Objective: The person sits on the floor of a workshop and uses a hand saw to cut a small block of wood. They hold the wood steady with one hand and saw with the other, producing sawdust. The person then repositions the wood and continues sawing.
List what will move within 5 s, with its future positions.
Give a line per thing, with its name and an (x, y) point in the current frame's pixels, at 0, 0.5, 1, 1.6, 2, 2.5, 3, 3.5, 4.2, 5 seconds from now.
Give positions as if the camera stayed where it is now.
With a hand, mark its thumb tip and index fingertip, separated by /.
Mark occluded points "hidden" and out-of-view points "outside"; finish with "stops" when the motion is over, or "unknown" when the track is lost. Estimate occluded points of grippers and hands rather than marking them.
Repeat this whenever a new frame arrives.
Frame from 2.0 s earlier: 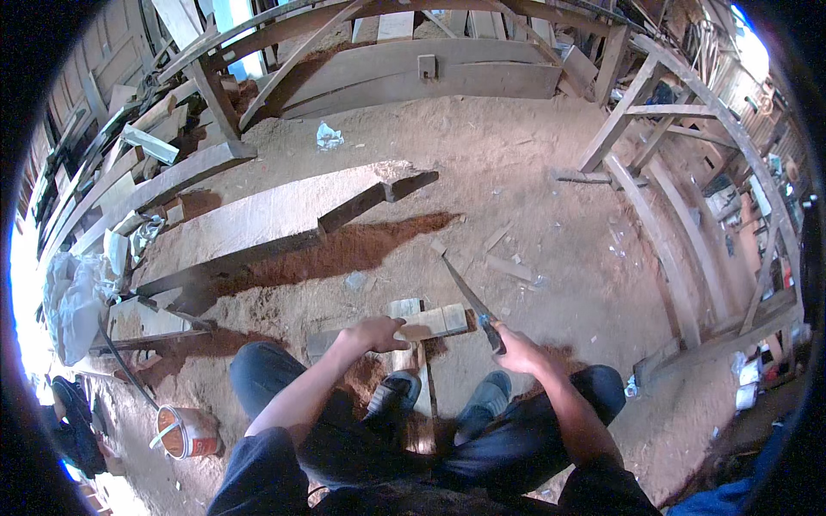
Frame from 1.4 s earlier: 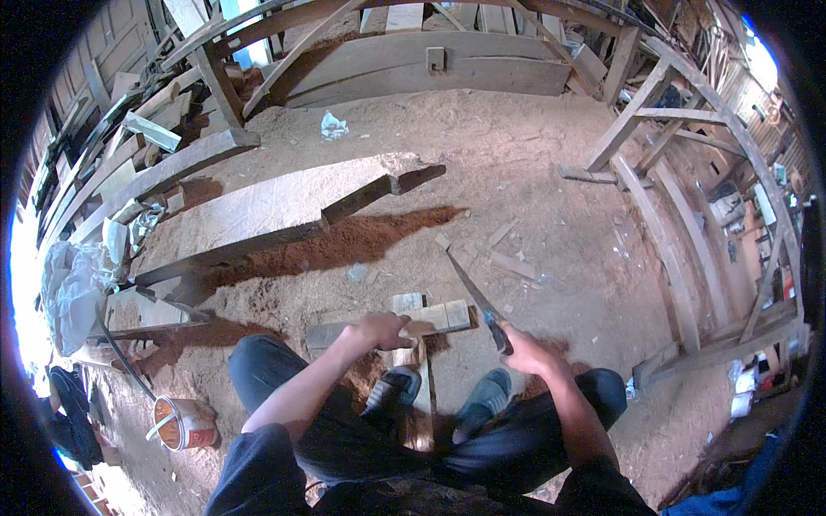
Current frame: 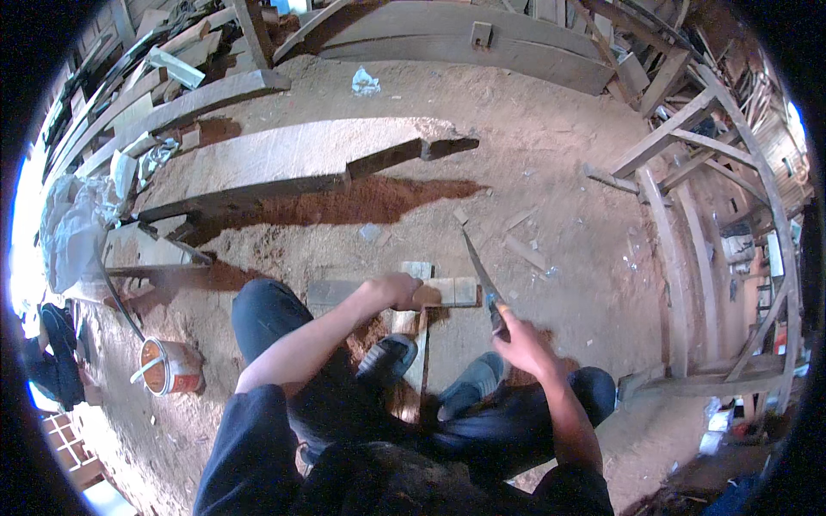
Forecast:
wooden plank with a saw cut: (395, 294) (393, 292) (393, 299) (452, 263) (516, 230) (349, 217) (308, 456) (423, 315) outside outside
hand saw: (485, 283) (495, 272) (546, 271) (600, 292) (565, 364) (604, 386) (649, 412) (703, 270) (641, 117) (547, 13)
left hand: (420, 314)/(417, 287) (398, 318)/(401, 280) (389, 310)/(399, 287) (445, 283)/(453, 251) (507, 249)/(515, 212) (335, 269)/(336, 190) (338, 504)/(284, 459) (470, 311)/(400, 299) outside outside
right hand: (498, 337)/(502, 309) (525, 310)/(529, 294) (561, 302)/(564, 287) (605, 334)/(600, 337) (560, 396)/(561, 394) (574, 515)/outside (663, 409)/(658, 417) (708, 253)/(702, 263) (651, 104)/(653, 114) (553, 8)/(554, 18)

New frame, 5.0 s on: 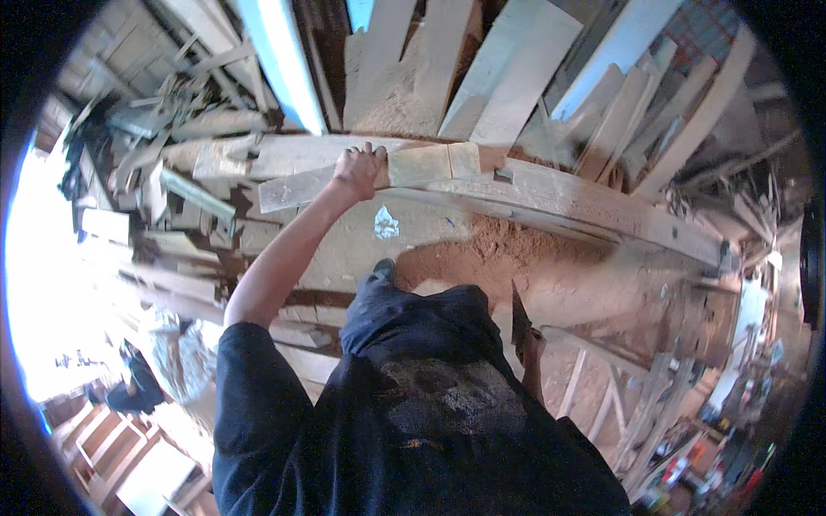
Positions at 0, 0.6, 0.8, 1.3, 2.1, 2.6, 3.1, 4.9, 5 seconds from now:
wooden plank with a saw cut: (370, 174) (410, 169) (407, 167) (414, 163) (342, 156) (344, 156) (365, 159) stops
hand saw: (520, 322) (482, 325) (482, 330) (466, 333) (379, 396) (424, 350) (456, 276) (425, 272) (426, 266)
left hand: (366, 182)/(372, 150) (408, 187)/(420, 155) (417, 186)/(424, 154) (424, 181)/(434, 150) (349, 177)/(356, 145) (382, 177)/(381, 142) (419, 152)/(407, 141) (407, 141)/(390, 147) (409, 141)/(392, 147)
right hand: (529, 321)/(524, 326) (481, 340)/(482, 344) (486, 335)/(483, 339) (467, 349)/(463, 352) (379, 397)/(378, 404) (416, 374)/(420, 372) (422, 320)/(438, 319) (411, 325)/(433, 308) (411, 306)/(431, 290)

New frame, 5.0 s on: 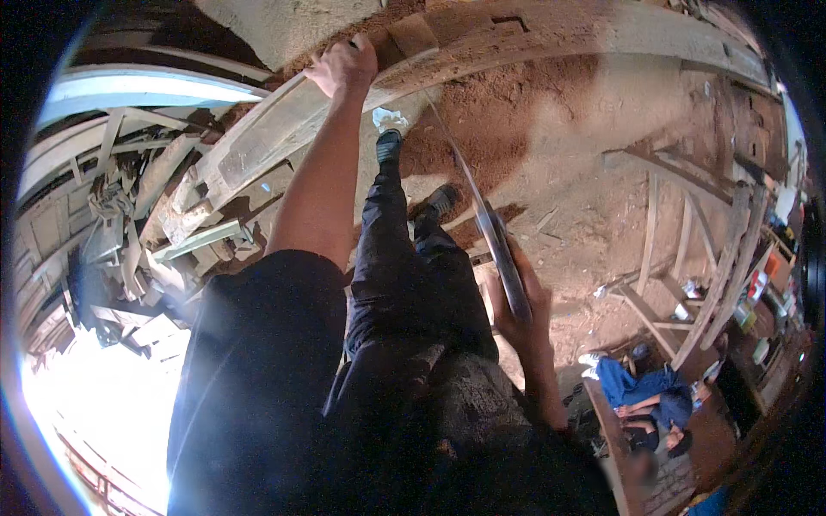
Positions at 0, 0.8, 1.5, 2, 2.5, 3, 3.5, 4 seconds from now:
wooden plank with a saw cut: (316, 88) (315, 85) (321, 93) (340, 76) (399, 51) (385, 53) (332, 93) (336, 86)
hand saw: (479, 200) (470, 156) (478, 120) (523, 101) (582, 106) (589, 85) (530, 67) (507, 78)
left hand: (358, 33)/(343, 50) (355, 30)/(343, 49) (358, 28)/(345, 40) (388, 15)/(374, 23) (454, 2)/(439, 6) outside/(408, 22) (353, 32)/(348, 48) (371, 26)/(365, 44)
right hand: (484, 265)/(499, 228) (484, 230)/(494, 195) (514, 205)/(525, 167) (570, 177)/(573, 137) (620, 189)/(623, 155) (631, 154)/(622, 112) (586, 126)/(573, 88) (587, 148)/(575, 113)

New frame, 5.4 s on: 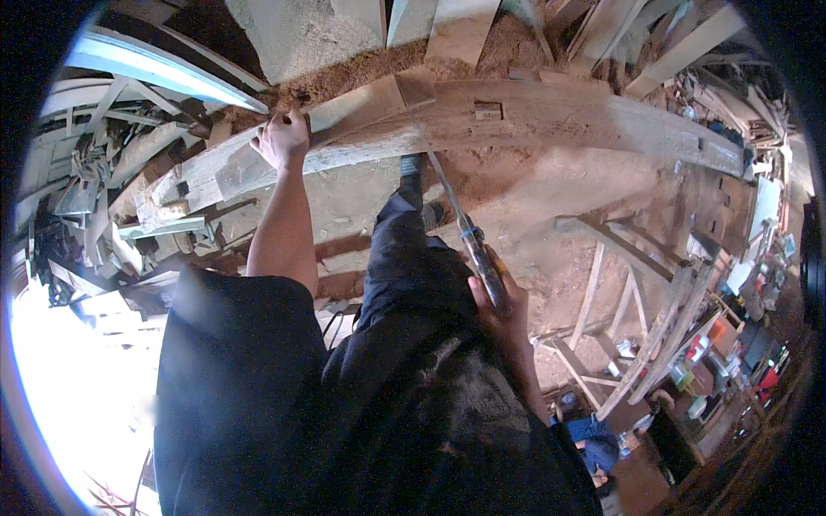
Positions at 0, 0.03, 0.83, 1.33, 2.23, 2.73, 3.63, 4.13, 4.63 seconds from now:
wooden plank with a saw cut: (321, 125) (319, 123) (315, 108) (306, 112) (322, 114) (337, 103) stops
hand saw: (460, 215) (458, 218) (434, 218) (431, 194) (445, 217) (450, 191) (445, 240) (442, 248) (449, 242)
left hand: (292, 110)/(280, 115) (292, 110)/(279, 114) (352, 75)/(337, 70) (352, 72)/(334, 71) (373, 125)/(355, 80) (408, 111)/(386, 70) (395, 99)/(387, 69) (389, 88)/(389, 71) (393, 95)/(388, 73)
right hand: (472, 277)/(486, 246) (470, 282)/(485, 251) (437, 261)/(450, 238) (439, 274)/(452, 247) (464, 293)/(479, 264) (451, 268)/(468, 241) (442, 309)/(465, 282) (436, 324)/(459, 300) (445, 317)/(464, 289)

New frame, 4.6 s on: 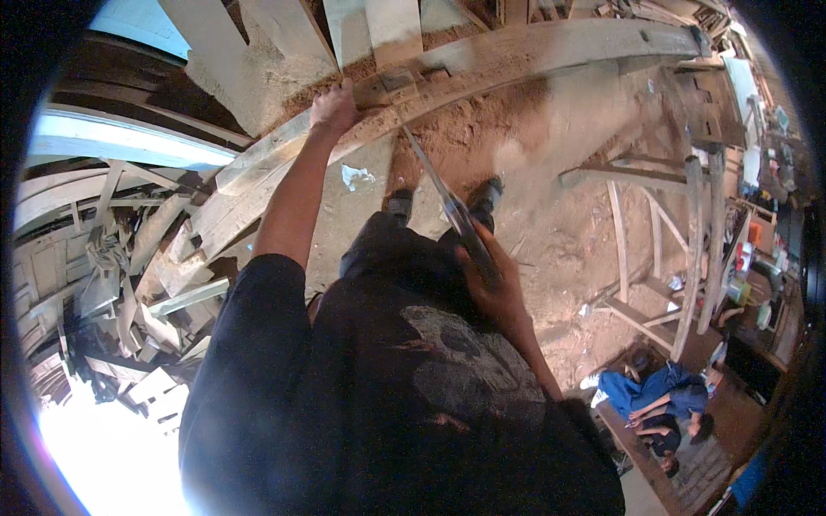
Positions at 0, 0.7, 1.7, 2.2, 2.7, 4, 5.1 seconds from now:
hand saw: (441, 190) (467, 180) (476, 214) (461, 175) (470, 195) (470, 181) (443, 183)
left hand: (358, 103)/(347, 87) (367, 96)/(336, 77) (377, 105)/(346, 89) (363, 108)/(345, 90) (360, 107)/(341, 89) (377, 107)/(356, 80) (381, 117)/(351, 88)
right hand: (465, 265)/(475, 233) (497, 261)/(504, 236) (509, 272)/(513, 246) (504, 243)/(506, 218) (505, 242)/(507, 215) (512, 244)/(517, 221) (472, 245)/(479, 220)

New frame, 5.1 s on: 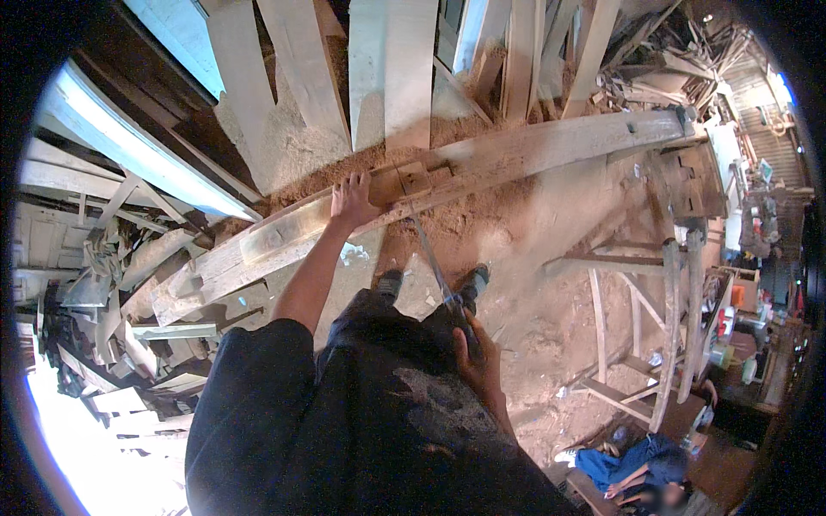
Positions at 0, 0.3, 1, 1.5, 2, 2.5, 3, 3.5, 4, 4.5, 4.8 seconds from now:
hand saw: (439, 277) (444, 273) (435, 285) (430, 278) (433, 286) (431, 289) (450, 305) (441, 289) (446, 304) (445, 313) (442, 303)
left hand: (387, 206)/(365, 174) (377, 166)/(361, 166) (367, 175)/(353, 186) (368, 173)/(356, 181) (367, 177)/(357, 180) (366, 175)/(354, 179) (366, 175)/(352, 181) (371, 169)/(358, 173) (368, 172)/(350, 183) (368, 168)/(351, 176) (363, 165)/(348, 172)
right hand: (458, 334)/(466, 312) (462, 332)/(470, 310) (463, 352)/(469, 323) (455, 348)/(463, 320) (459, 354)/(468, 322) (455, 356)/(462, 330) (474, 365)/(480, 335) (470, 363)/(476, 335) (473, 382)/(481, 350) (469, 380)/(477, 353) (463, 372)/(469, 345)

